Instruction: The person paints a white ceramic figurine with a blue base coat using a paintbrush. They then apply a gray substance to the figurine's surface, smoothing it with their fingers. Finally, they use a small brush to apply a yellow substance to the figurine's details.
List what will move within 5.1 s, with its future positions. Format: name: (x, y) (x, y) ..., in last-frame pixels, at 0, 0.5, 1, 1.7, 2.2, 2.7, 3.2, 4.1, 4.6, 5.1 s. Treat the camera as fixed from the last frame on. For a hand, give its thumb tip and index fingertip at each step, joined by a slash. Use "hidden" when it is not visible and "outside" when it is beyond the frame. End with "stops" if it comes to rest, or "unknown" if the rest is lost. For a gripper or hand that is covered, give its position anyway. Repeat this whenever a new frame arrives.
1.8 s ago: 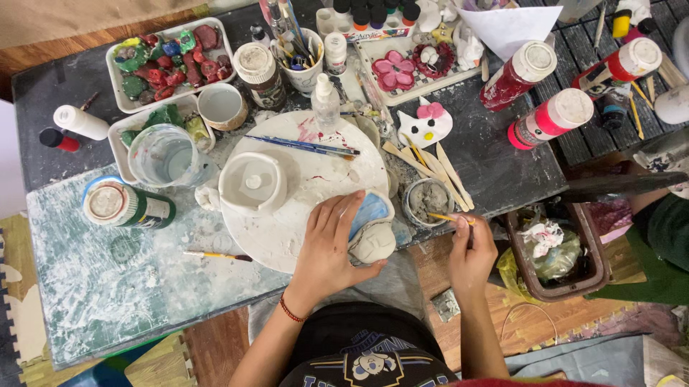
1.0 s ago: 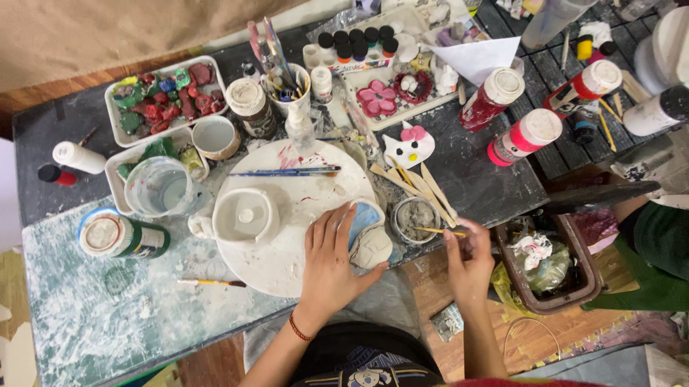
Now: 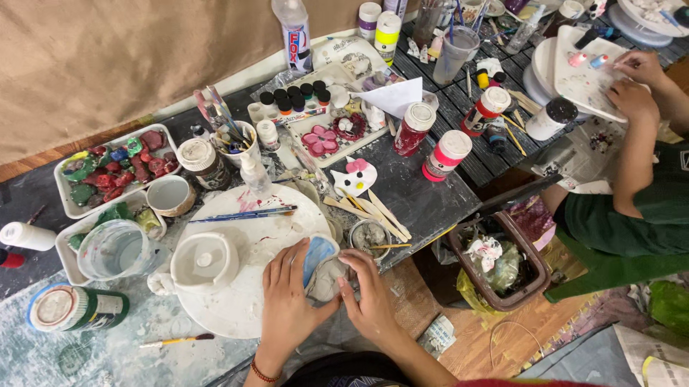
clay figurine with blue painted dish: (324, 269) (329, 254) (328, 253) (329, 253) (328, 254) (327, 253) (325, 253) (327, 245) stops
left hand: (337, 292)/(306, 242) (344, 278)/(307, 234) (345, 277)/(305, 232) (347, 278)/(306, 233) (345, 279)/(305, 235) (346, 274)/(304, 234) (344, 273)/(302, 232) (347, 267)/(306, 227) stops
right hand: (339, 280)/(342, 256) (345, 276)/(353, 249) (350, 276)/(363, 247) (347, 277)/(351, 250) (343, 280)/(348, 249) (350, 274)/(352, 252) (356, 264)/(350, 246) (362, 267)/(360, 246) (365, 270)/(361, 248) (362, 274)/(360, 249)

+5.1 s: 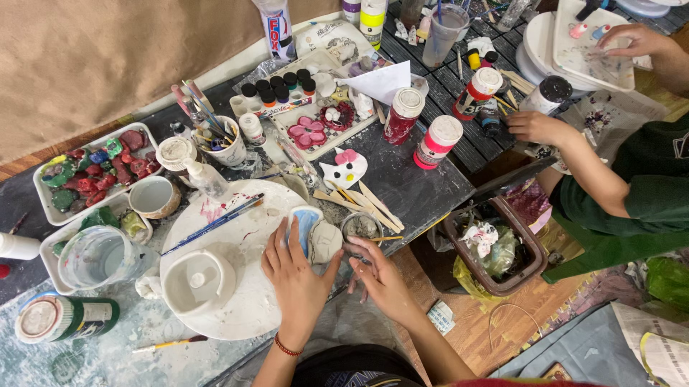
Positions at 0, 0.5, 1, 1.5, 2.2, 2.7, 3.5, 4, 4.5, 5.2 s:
clay figurine with blue painted dish: (318, 234) (317, 235) (322, 240) (320, 237) (287, 267) (287, 277) (297, 286) stops
yellow sculpting tool with paddle tip: hidden hidden hidden hidden hidden (361, 204) (361, 204) (361, 204) (384, 181) (377, 170)
thin yellow sculpting tool: hidden hidden hidden hidden hidden (316, 213) (316, 213) (316, 213) (369, 169) hidden
round white turntable: (240, 259) (240, 259) (240, 259) (240, 259) (221, 256) (229, 249) (236, 248) stops
left hand: (339, 253)/(293, 218) (337, 254)/(294, 219) (335, 265)/(296, 223) (335, 260)/(294, 219) (306, 311)/(266, 265) (280, 318)/(239, 276) (244, 288)/(234, 257) (291, 267)/(299, 239) (355, 198)/(363, 184) (363, 174)/(364, 172)
right hand: (353, 262)/(351, 238) (354, 260)/(352, 236) (347, 252)/(350, 229) (341, 248)/(347, 224) (237, 281)/(231, 259) (230, 277)/(223, 260) (253, 270)/(234, 244) (318, 246)/(306, 223) (392, 185)/(385, 173) (376, 175)/(374, 165)

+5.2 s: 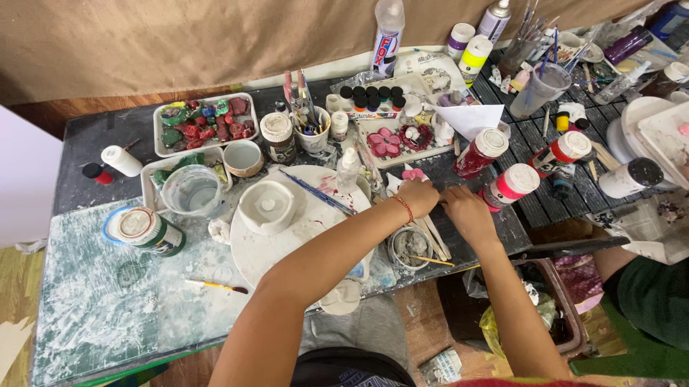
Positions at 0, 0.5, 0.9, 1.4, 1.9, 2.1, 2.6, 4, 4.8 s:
yellow sculpting tool with paddle tip: (446, 202) (442, 195) (471, 190) (394, 223) (358, 231) (343, 227) hidden (393, 246) (314, 218)
thin yellow sculpting tool: hidden hidden (461, 196) (391, 226) (356, 232) (347, 236) (335, 212) (333, 222) (333, 222)
left hand: (427, 202)/(428, 200) (424, 197)/(427, 191) (443, 212)/(445, 208) (379, 242)/(383, 233) (335, 239)/(344, 227) (322, 237)/(334, 220) (308, 225)/(311, 215) (360, 261)/(360, 259) (305, 264)/(303, 251)
right hand: (443, 207)/(443, 196) (451, 203)/(452, 200) (465, 196)/(467, 193) (392, 231)/(396, 222) (366, 235)/(367, 227) (370, 229)/(365, 224) (368, 221)/(368, 214) (429, 243)/(416, 237) (322, 223)/(311, 214)

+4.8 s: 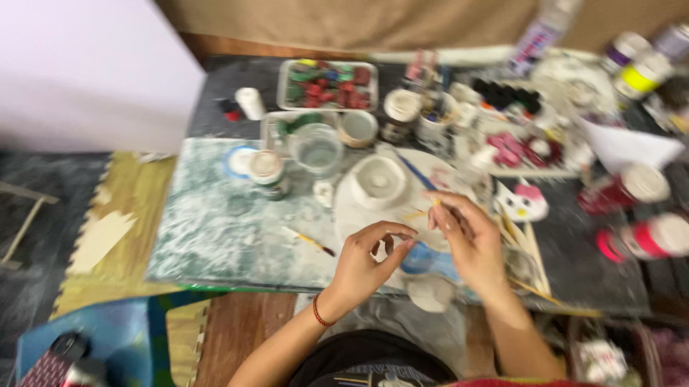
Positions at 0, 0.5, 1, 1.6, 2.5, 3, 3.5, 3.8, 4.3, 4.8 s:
yellow sculpting tool with paddle tip: (437, 204) hidden hidden hidden hidden (319, 154) (507, 253) (481, 289) (452, 299) (451, 303)
left hand: (410, 246)/(410, 233) (344, 225)/(341, 206) (485, 259)/(497, 245) (491, 252)/(503, 243) (318, 207)/(295, 179) (309, 190)/(295, 164) (422, 324)/(429, 236) (432, 313)/(431, 235) stops
right hand: (439, 211)/(428, 200) (411, 185)/(406, 180) (536, 268)/(535, 266) (544, 283)/(535, 267) (321, 150)/(326, 145) (319, 151)/(320, 149) (501, 253)/(506, 250) (483, 292)/(484, 288) (449, 302)/(454, 298) (451, 308)/(455, 303)

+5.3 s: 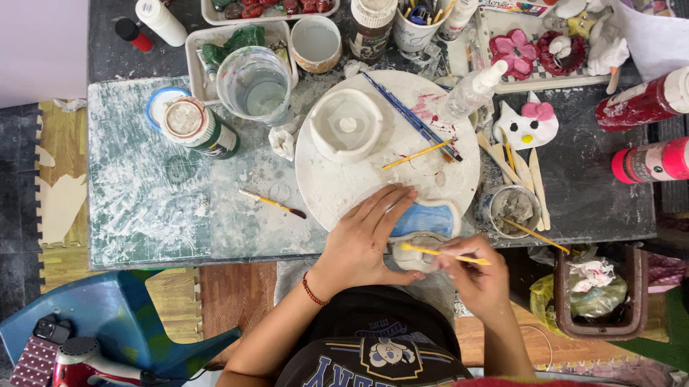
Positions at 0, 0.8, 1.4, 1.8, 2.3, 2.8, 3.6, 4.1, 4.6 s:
yellow sculpting tool with paddle tip: (446, 255) (461, 248) (467, 246) (465, 247) (477, 255) (466, 250) (461, 251) (469, 252) (470, 248)
right hand: (444, 260)/(448, 253) (457, 250)/(467, 248) (461, 247)/(471, 245) (463, 248)/(474, 248) (469, 254)/(479, 250) (466, 253)/(476, 252) (455, 253)/(465, 249) (462, 250)/(472, 247) (464, 248)/(472, 246)

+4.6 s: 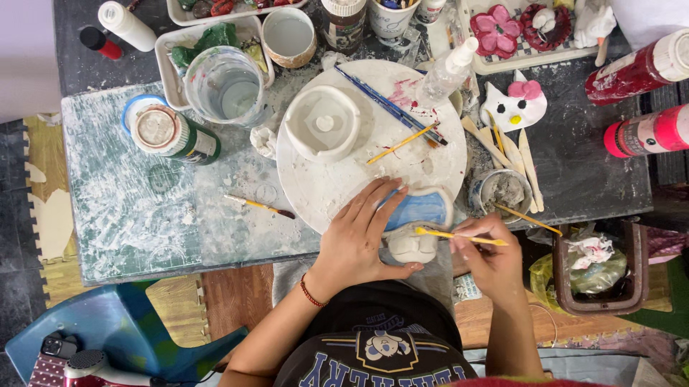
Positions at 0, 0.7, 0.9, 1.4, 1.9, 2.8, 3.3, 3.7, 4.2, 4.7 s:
clay figurine with blue painted dish: (415, 224) (416, 224) (416, 224) (416, 225) (411, 229) (374, 236) (372, 234) (379, 234) (386, 234) (389, 232)
yellow sculpting tool with paddle tip: (461, 236) (466, 239) (478, 243) (476, 244) (477, 249) (452, 256) (449, 256) (441, 255) (453, 259) (448, 253)
left hand: (420, 265)/(401, 190) (419, 266)/(401, 192) (419, 264)/(401, 190) (420, 264)/(403, 191) (418, 269)/(401, 194) (365, 273)/(379, 203) (365, 271)/(378, 201) (373, 271)/(382, 200) (382, 273)/(386, 200) (388, 270)/(388, 198)
right hand: (455, 237)/(463, 234) (463, 241)/(474, 239) (472, 240)/(484, 238) (475, 245)/(484, 245) (476, 249)/(485, 246) (451, 253)/(459, 250) (442, 255)/(453, 250) (438, 256)/(449, 253) (447, 257)/(459, 255) (444, 255)/(452, 252)

